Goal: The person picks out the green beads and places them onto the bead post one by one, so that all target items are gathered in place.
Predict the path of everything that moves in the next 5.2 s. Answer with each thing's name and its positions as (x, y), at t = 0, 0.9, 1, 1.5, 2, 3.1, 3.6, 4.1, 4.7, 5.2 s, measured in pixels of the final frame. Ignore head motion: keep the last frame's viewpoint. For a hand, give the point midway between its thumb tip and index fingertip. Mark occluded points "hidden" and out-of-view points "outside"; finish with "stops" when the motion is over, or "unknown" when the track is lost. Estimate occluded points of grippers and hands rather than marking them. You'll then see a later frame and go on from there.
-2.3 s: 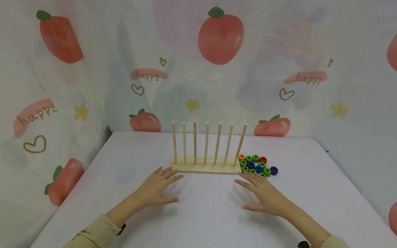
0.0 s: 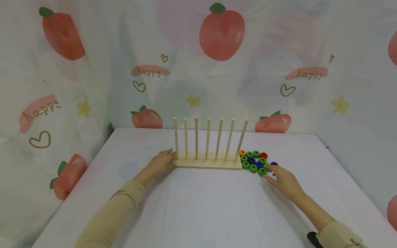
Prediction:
green wooden bead: (262, 172) (262, 172) (262, 172) (262, 171) (262, 171) (253, 172) (240, 165) (227, 158) (216, 152) (207, 146)
right hand: (270, 172) (271, 172) (271, 173) (270, 172) (269, 173) (260, 173) (247, 166) (234, 159) (222, 153) (213, 147)

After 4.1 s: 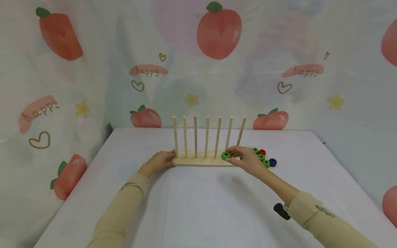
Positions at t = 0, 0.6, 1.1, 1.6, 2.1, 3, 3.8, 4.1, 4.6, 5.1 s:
green wooden bead: (226, 156) (214, 150) (205, 145) (200, 141) (196, 134) (188, 117) (186, 115) (184, 116) (190, 155) (190, 155)
right hand: (232, 157) (221, 150) (212, 145) (207, 140) (203, 133) (195, 116) (193, 114) stops

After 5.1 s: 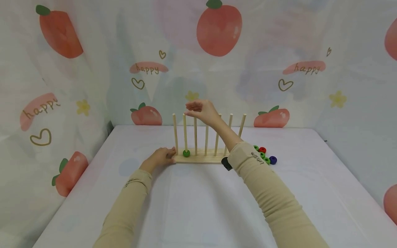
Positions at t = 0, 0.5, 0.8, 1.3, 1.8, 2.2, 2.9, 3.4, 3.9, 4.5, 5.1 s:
right hand: (193, 110) (195, 110) (205, 114) (218, 121) (236, 128) (253, 133) (272, 146) (276, 151) (276, 154) (273, 158) (272, 161)

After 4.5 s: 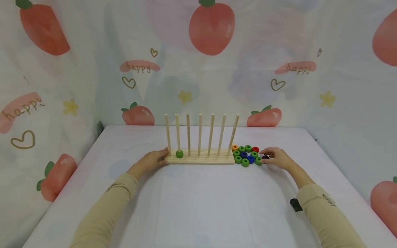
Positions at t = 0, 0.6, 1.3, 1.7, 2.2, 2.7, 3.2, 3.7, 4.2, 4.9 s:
green wooden bead: (259, 161) (259, 161) (258, 158) (257, 158) (253, 156) (247, 156) (240, 155) (232, 156) (224, 157) (204, 149)
right hand: (266, 157) (265, 160) (264, 159) (263, 158) (260, 157) (254, 155) (247, 156) (240, 157) (229, 157) (212, 150)

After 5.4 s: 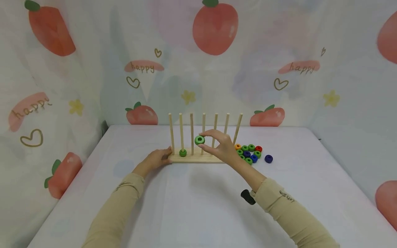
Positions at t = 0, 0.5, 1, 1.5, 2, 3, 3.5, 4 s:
green wooden bead: (199, 141) (193, 126) (190, 117) (186, 109) (184, 107) (180, 110) (183, 149) (183, 149)
right hand: (207, 141) (201, 127) (198, 117) (193, 109) (191, 108) (187, 109) stops

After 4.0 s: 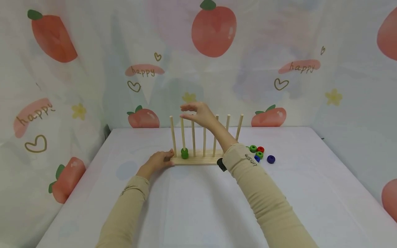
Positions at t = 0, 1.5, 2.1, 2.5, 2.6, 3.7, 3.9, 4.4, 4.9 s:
right hand: (187, 112) (198, 119) (214, 129) (227, 135) (233, 137) (264, 143) (265, 145) (266, 149) (266, 153)

